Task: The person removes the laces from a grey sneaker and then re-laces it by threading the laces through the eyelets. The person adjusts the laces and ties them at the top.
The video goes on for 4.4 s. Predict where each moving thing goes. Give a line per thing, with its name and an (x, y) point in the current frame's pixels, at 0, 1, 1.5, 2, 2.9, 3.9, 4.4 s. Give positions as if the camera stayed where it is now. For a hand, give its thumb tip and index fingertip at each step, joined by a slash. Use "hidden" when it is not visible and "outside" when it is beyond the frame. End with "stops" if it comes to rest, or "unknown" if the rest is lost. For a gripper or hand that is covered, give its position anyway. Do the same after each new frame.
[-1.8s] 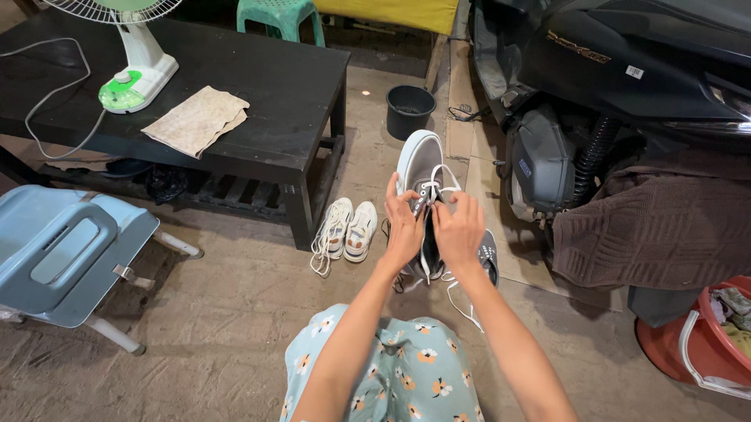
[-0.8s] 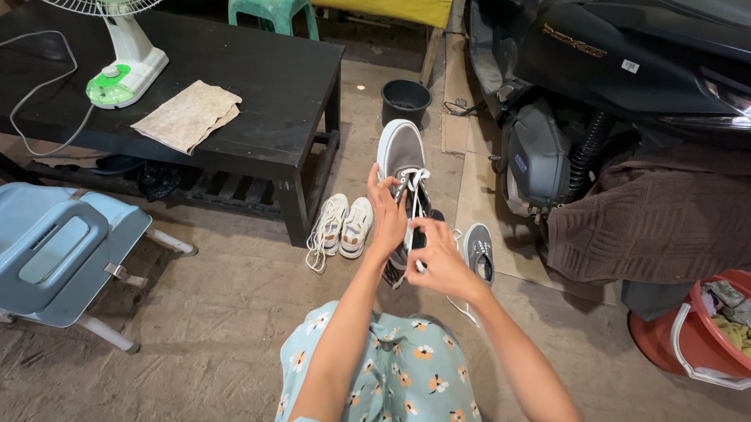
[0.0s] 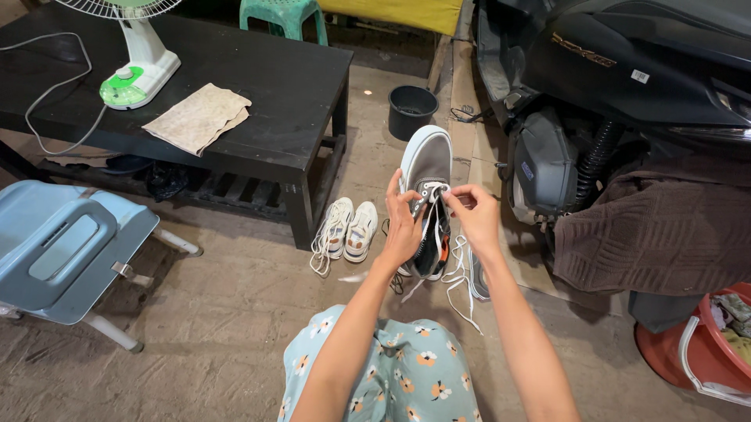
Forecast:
grey sneaker with white sole: (427, 193) (423, 199) (416, 192) (412, 188) (430, 198) stops
white shoelace: (434, 193) (437, 202) (428, 197) (419, 190) (436, 201) stops
left hand: (425, 206)/(416, 195) (419, 206)/(409, 193) (420, 202)/(407, 190) (413, 198)/(401, 187) (429, 214)/(420, 200) stops
right hand: (448, 195)/(450, 191) (449, 206)/(453, 197) (422, 224)/(427, 223) (432, 226)/(435, 221) (447, 200)/(452, 194) (451, 207)/(453, 197) (451, 212)/(454, 202)

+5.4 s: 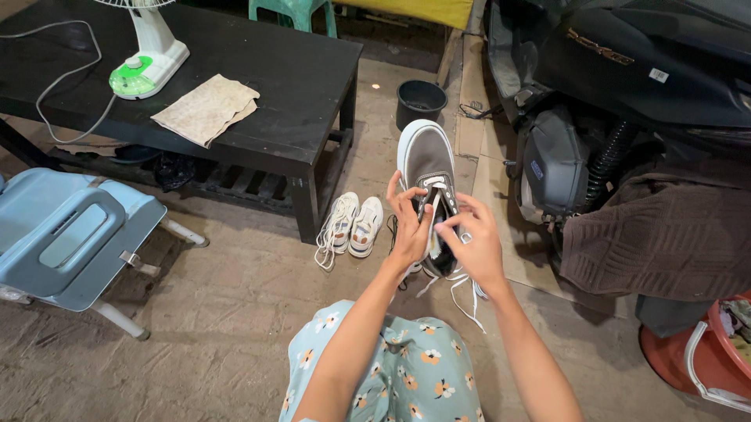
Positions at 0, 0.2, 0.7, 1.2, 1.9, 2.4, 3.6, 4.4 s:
grey sneaker with white sole: (432, 188) (434, 193) (436, 192) (434, 191) (436, 193) (434, 195) (452, 236) (445, 225)
white shoelace: (435, 199) (440, 193) (446, 198) (443, 196) (446, 195) (446, 204) (484, 219) (464, 219)
left hand: (430, 204)/(421, 191) (432, 205)/(423, 192) (441, 211)/(428, 194) (440, 208)/(426, 192) (441, 210)/(428, 194) (436, 217)/(429, 195) (446, 248)/(460, 237) (433, 236)/(449, 224)
right hand: (441, 230)/(448, 225) (455, 217)/(464, 210) (441, 215)/(450, 211) (452, 223)/(449, 214) (443, 217)/(449, 209) (445, 223)/(454, 225) (496, 189)/(498, 176) (476, 217)/(476, 214)

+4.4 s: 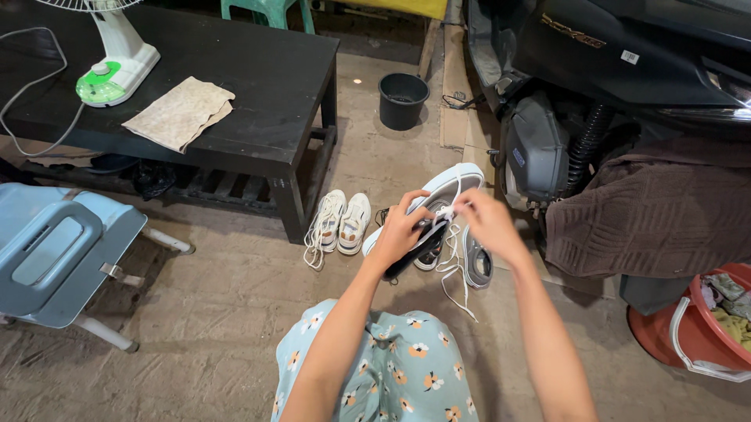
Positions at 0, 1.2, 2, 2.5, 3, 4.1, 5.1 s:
grey sneaker with white sole: (428, 218) (428, 218) (433, 214) (428, 206) (417, 193) (429, 209) (402, 177)
white shoelace: (447, 211) (441, 220) (441, 213) (438, 195) (424, 193) (452, 195) (412, 189)
left hand: (417, 230)/(432, 216) (421, 232)/(433, 219) (428, 219)/(430, 206) (425, 210)/(425, 198) (417, 198)/(414, 188) (429, 221)/(429, 208) (403, 185)/(398, 177)
right hand: (458, 208)/(459, 206) (458, 209)/(450, 203) (443, 209)/(435, 193) (431, 208)/(437, 202) (431, 245)/(436, 242) (482, 177)/(475, 177) (428, 274)/(430, 273)

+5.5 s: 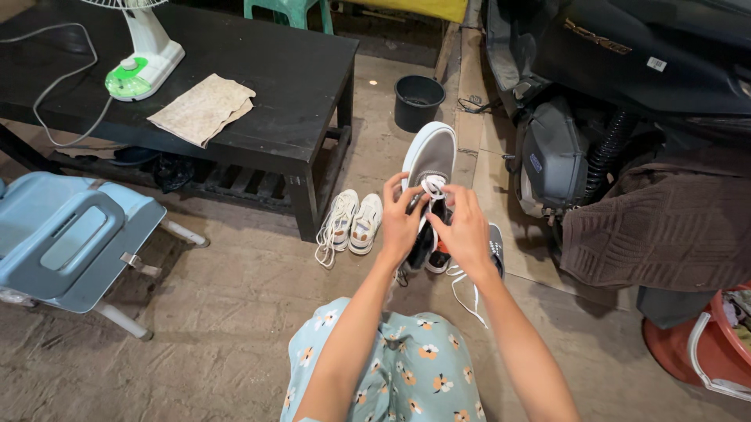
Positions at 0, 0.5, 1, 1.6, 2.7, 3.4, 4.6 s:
white shoelace: (432, 189) (445, 185) (441, 191) (429, 199) (437, 197) (438, 203) (431, 207)
left hand: (428, 198)/(424, 190) (434, 206)/(431, 193) (428, 202)/(425, 192) (422, 195)/(418, 185) (430, 207)/(429, 192) (425, 205)/(429, 197) (427, 216)/(410, 198)
right hand: (431, 219)/(442, 194) (464, 175)/(468, 162) (433, 214)/(441, 205) (432, 244)/(439, 240) (444, 204)/(450, 191) (447, 210)/(454, 203) (431, 227)/(438, 228)

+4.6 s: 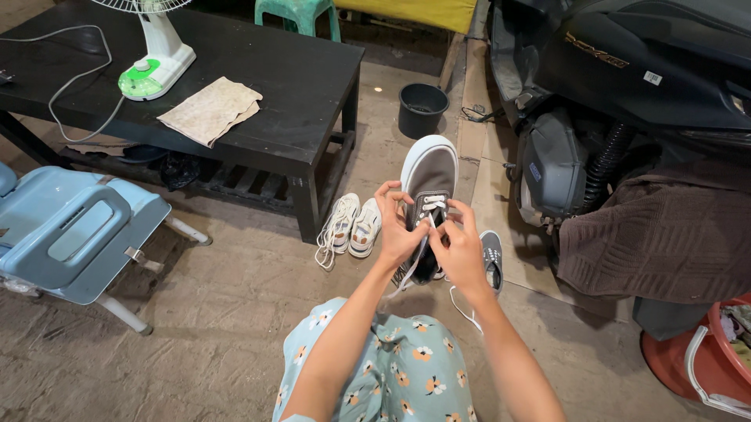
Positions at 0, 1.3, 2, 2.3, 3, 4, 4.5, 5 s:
grey sneaker with white sole: (428, 205) (438, 211) (440, 212) (440, 208) (450, 202) (440, 195) (441, 196) (436, 193)
white shoelace: (432, 212) (443, 217) (445, 214) (443, 211) (455, 209) (439, 201) (439, 203) (448, 203)
left hand: (427, 221)/(411, 203) (444, 226)/(437, 215) (445, 235)/(431, 203) (435, 220)/(429, 201) (430, 229)/(441, 209) (426, 213)/(422, 195) (424, 217)/(423, 196) (418, 210)/(416, 192)
right hand: (431, 232)/(438, 233) (450, 225)/(458, 213) (454, 225)/(467, 213) (449, 227)/(468, 212) (455, 227)/(470, 209) (436, 227)/(455, 216) (431, 223)/(438, 221) (474, 210)/(469, 219)

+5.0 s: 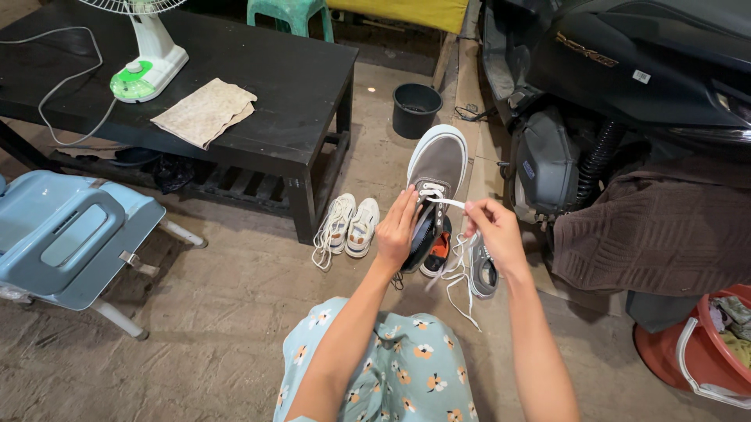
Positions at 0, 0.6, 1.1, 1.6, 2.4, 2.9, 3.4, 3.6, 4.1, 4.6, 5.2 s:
grey sneaker with white sole: (432, 191) (426, 189) (427, 187) (430, 194) (445, 210) (442, 213) (441, 209) (440, 210) (437, 209) (428, 205) (431, 206)
white shoelace: (444, 200) (431, 201) (434, 204) (450, 220) (456, 204) (455, 206) (454, 207) (453, 207) (448, 206) (434, 205) (431, 203)
left hand: (415, 208)/(413, 190) (405, 202)/(402, 185) (407, 201)/(404, 184) (413, 204)/(411, 187) (430, 219)/(431, 201) (422, 227)/(436, 213) (425, 224)/(433, 212) (423, 224)/(433, 212) (421, 222)/(430, 208) (418, 220)/(425, 206) (418, 221)/(420, 203)
right hand: (470, 207)/(464, 216) (445, 243)/(441, 246) (434, 283)/(438, 280) (471, 229)/(465, 217) (459, 206)/(470, 201) (455, 208)/(463, 202) (457, 206)/(461, 203) (457, 207)/(462, 203) (445, 210)/(453, 202) (445, 229)/(455, 226) (430, 228)/(430, 220)

